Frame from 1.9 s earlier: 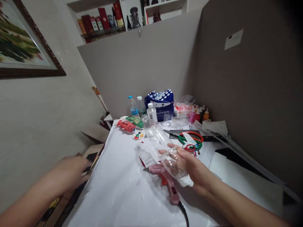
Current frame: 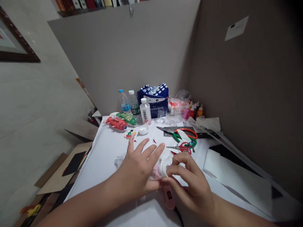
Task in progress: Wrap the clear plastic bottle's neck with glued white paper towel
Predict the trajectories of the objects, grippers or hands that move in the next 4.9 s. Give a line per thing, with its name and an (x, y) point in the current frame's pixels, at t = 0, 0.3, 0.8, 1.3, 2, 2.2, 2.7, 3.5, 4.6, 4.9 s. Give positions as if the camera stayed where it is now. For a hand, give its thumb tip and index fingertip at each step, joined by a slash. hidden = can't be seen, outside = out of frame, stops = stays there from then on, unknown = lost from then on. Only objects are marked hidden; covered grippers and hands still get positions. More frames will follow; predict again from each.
clear plastic bottle with white-wrapped neck: (142, 164) (144, 160) (133, 143) (120, 134) (116, 138) (117, 139) (109, 147) (109, 145) (108, 144) (115, 149)
pink hot glue gun: (168, 192) (168, 192) (168, 192) (155, 174) (178, 146) (181, 147) (175, 161) (176, 164) (180, 147) (161, 178)
left hand: (166, 180)/(165, 147) (166, 172)/(161, 150) (150, 153)/(141, 139) (138, 141)/(129, 127) (133, 139)/(131, 134) (137, 141)/(134, 135) (139, 146)/(138, 138) (141, 147)/(140, 141) (136, 146)/(135, 138) (137, 152)/(137, 147)
right hand: (170, 174)/(168, 175) (169, 170)/(168, 173) (182, 147)/(186, 160) (166, 190)/(164, 186) (171, 157)/(168, 153) (178, 156)/(171, 155) (175, 176)/(164, 156) (175, 175)/(159, 156) (175, 151)/(174, 161) (159, 172)/(171, 187)

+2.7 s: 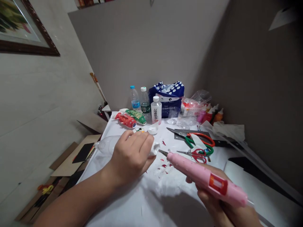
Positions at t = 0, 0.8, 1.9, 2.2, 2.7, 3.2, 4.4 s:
clear plastic bottle with white-wrapped neck: (121, 146) (121, 144) (121, 143) (128, 149) (140, 163) (140, 167) (129, 166)
pink hot glue gun: (204, 177) (203, 179) (202, 156) (174, 187) (184, 202) stops
left hand: (153, 149)/(153, 139) (156, 151)/(155, 143) (151, 149)/(150, 140) (152, 156)/(154, 150) (168, 176)/(167, 168) (170, 182)/(169, 172) (167, 183)/(165, 178)
right hand: (197, 192)/(186, 167) (197, 190)/(179, 165) (195, 160)/(191, 171) (172, 179)/(185, 198) (190, 199)/(174, 187) (190, 201)/(174, 190) (182, 196)/(168, 191)

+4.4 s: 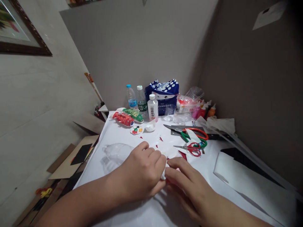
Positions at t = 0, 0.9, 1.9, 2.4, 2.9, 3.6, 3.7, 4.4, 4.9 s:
clear plastic bottle with white-wrapped neck: (128, 160) (138, 170) (156, 166) (147, 167) (144, 155) (129, 144) (130, 144) (130, 139) (122, 137)
pink hot glue gun: (178, 186) (178, 186) (178, 186) (178, 186) (172, 179) (185, 154) (190, 149) (202, 162) (193, 161)
left hand: (163, 173)/(161, 168) (166, 189)/(171, 177) (168, 177)/(170, 152) (172, 172)/(173, 151) (158, 153)/(158, 139) (141, 142)/(142, 133) (142, 142)/(143, 134) (151, 144)/(153, 135) (153, 145)/(153, 136)
right hand: (176, 183)/(164, 178) (184, 190)/(177, 200) (181, 165)/(187, 157) (180, 170)/(186, 158) (174, 173)/(183, 179) (178, 171)/(177, 165) (182, 163)/(178, 159) (200, 174)/(191, 156) (196, 172)/(188, 156)

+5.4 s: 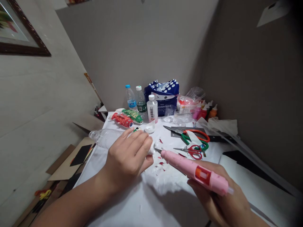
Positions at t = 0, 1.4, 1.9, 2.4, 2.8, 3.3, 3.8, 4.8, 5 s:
clear plastic bottle with white-wrapped neck: (117, 140) (117, 142) (137, 161) (149, 175) (138, 169) (133, 168) (133, 168) (132, 169) (131, 170)
pink hot glue gun: (194, 170) (170, 179) (172, 183) stops
left hand: (151, 150)/(151, 141) (143, 153)/(144, 140) (164, 177)/(165, 163) (161, 180)/(168, 175) (167, 184)/(173, 173) (175, 189)/(176, 174) (171, 185)/(173, 173) (171, 190)/(172, 175) (168, 189)/(172, 176)
right hand: (192, 185)/(187, 166) (170, 176)/(175, 186) (185, 185)/(173, 177) (190, 193)/(174, 186) (189, 193)/(177, 188) (187, 191)/(175, 188) (190, 189)/(182, 182) (189, 200)/(185, 218) (195, 196)/(196, 222)

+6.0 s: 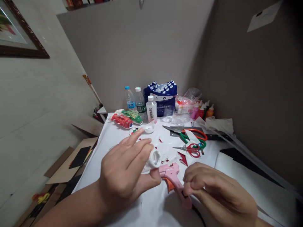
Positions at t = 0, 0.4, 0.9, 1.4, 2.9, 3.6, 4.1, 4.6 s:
clear plastic bottle with white-wrapped neck: (140, 163) (124, 161) (122, 183) (139, 188) (122, 155) (112, 133) (117, 150) (107, 169)
left hand: (157, 164)/(157, 152) (136, 156)/(139, 142) (117, 154)/(129, 139) (138, 150)/(149, 139) (114, 136)/(119, 124) (105, 110)/(107, 113) (120, 121)/(120, 123) (118, 149)/(124, 142)
right hand: (191, 186)/(191, 193) (186, 186)/(184, 193) (185, 173)/(193, 181) (180, 175)/(188, 179) (170, 180)/(177, 185) outside (231, 195)/(227, 197) (243, 183)/(236, 178)

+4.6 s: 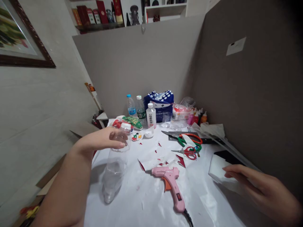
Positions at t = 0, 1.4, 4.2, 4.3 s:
clear plastic bottle with white-wrapped neck: (116, 164) (129, 156) (140, 156) (140, 156)
white paper towel sheet: (232, 175) (232, 175) (156, 179) (167, 198)
left hand: (126, 146)/(129, 143) (142, 151)/(133, 144) (161, 188)/(164, 211) (155, 175)/(157, 194)
right hand: (230, 176)/(225, 173) (246, 169)/(233, 159) (166, 175)/(170, 176) (176, 157)/(187, 170)

